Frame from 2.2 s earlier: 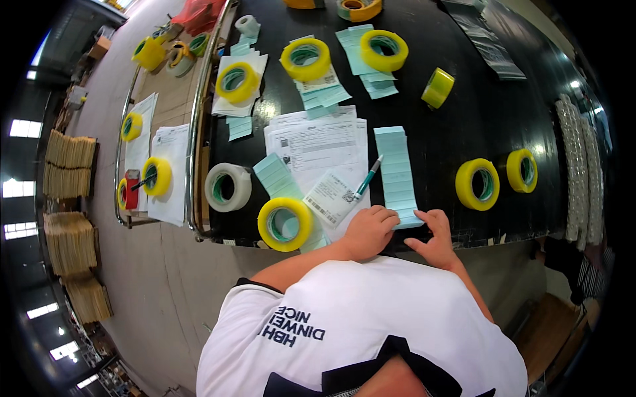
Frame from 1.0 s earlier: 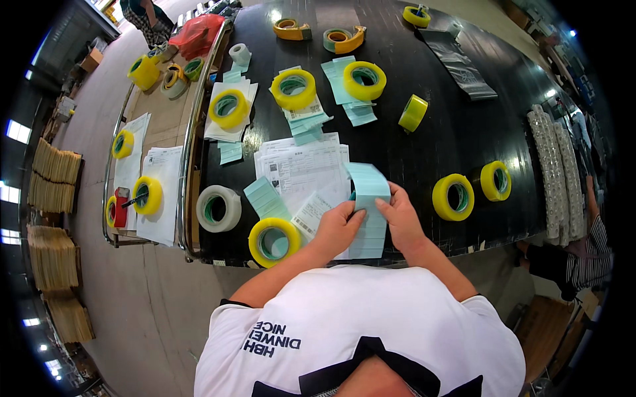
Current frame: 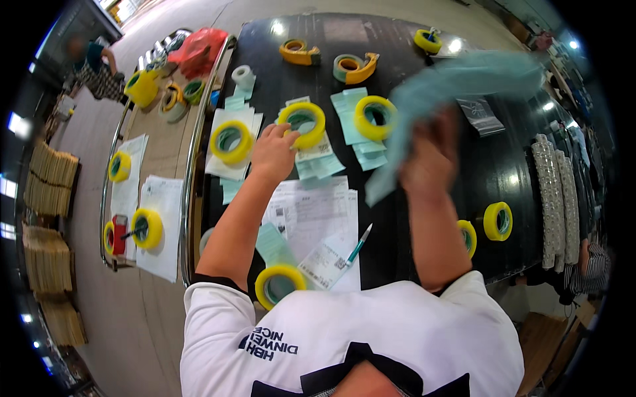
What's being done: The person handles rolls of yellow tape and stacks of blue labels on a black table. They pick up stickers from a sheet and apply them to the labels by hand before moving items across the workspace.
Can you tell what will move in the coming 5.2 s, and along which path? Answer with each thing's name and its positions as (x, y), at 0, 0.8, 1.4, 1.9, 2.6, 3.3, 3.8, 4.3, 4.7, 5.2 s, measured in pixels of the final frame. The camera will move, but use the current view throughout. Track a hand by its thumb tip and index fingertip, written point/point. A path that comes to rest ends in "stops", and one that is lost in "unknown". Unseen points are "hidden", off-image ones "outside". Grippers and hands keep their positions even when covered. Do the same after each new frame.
blue label strip: (437, 89) (312, 141) (312, 155) stops
yellow tape roll: (301, 125) (287, 109) (308, 129) stops
yellow tape roll: (280, 287) (280, 287) (280, 287) (280, 287) (280, 287) (264, 290) (280, 279) (263, 290) (256, 294) (286, 268)
yellow tape roll: (466, 238) (466, 238) (455, 240) (446, 228) (441, 222) stops
blue label strip: (277, 255) (277, 255) (277, 255) (277, 255) (277, 255) (277, 255) (277, 255) (300, 267) (285, 274) (286, 273)
left hand: (294, 153)/(297, 133) (286, 139)/(278, 122) (273, 162)/(273, 138) (238, 246)/(229, 228) (266, 286)/(254, 270) (249, 288)/(239, 273) (265, 274)/(257, 256) (247, 289)/(240, 275) (242, 292)/(236, 279) (276, 272)/(261, 253)
right hand: (414, 122)/(427, 99) (322, 141)/(329, 120) (439, 253)/(452, 247) (428, 246)/(439, 240) (420, 243)/(434, 225) (347, 268)/(338, 247) (351, 276)/(348, 253) (308, 266)/(308, 239) (293, 271)/(286, 246) (365, 286)/(376, 267)

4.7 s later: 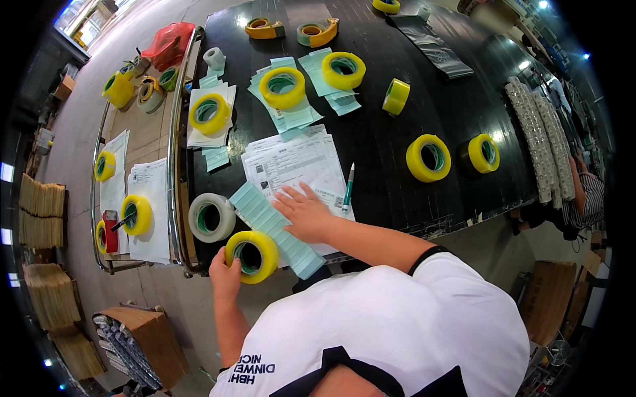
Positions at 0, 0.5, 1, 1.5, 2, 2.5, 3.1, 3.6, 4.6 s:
yellow tape roll: (251, 257) (277, 219) stops
left hand: (237, 260)/(230, 248) (269, 229)/(250, 210) (260, 267)/(258, 254) (239, 253)/(237, 244) (239, 252)/(237, 242) (238, 251)/(237, 242) (239, 250)/(235, 232) stops
right hand: (286, 227)/(275, 202) (362, 231)/(369, 208) (364, 229)/(369, 209) (359, 229)/(364, 212) unknown

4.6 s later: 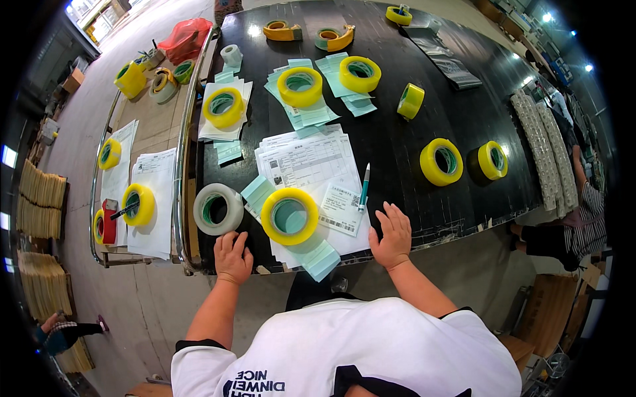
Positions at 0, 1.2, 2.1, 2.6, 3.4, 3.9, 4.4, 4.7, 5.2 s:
left hand: (246, 251)/(244, 234) (248, 250)/(243, 233) (187, 339)/(185, 329) (150, 370)/(147, 366) (128, 341)/(128, 340) (106, 313)/(109, 314) (78, 197)/(79, 197) (84, 152)/(85, 151) (93, 128)/(93, 131)
right hand: (375, 229)/(379, 213) (375, 230)/(380, 214) outside outside (65, 345)/(66, 352) (73, 232)/(80, 230) (128, 184)/(133, 184) (126, 159)/(130, 161) (131, 76)/(133, 76)

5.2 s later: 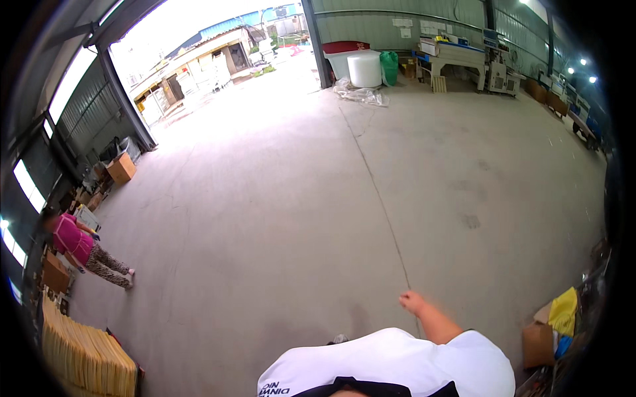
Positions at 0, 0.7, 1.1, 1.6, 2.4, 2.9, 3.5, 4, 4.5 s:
left hand: (274, 388)/(270, 388) (256, 240)/(253, 244) (265, 155)/(263, 158) (271, 137)/(269, 140) (285, 93)/(284, 94) (283, 93)/(281, 96) (283, 86)/(280, 88) (284, 77)/(280, 77) (285, 70)/(280, 70)
right hand: (398, 301)/(398, 300) (357, 182)/(359, 184) (349, 166)/(352, 169) (328, 113)/(330, 116) (329, 98)/(330, 99) (317, 81)/(318, 82) (314, 75)/(314, 76) (313, 79)/(313, 80) (312, 70)/(313, 71)

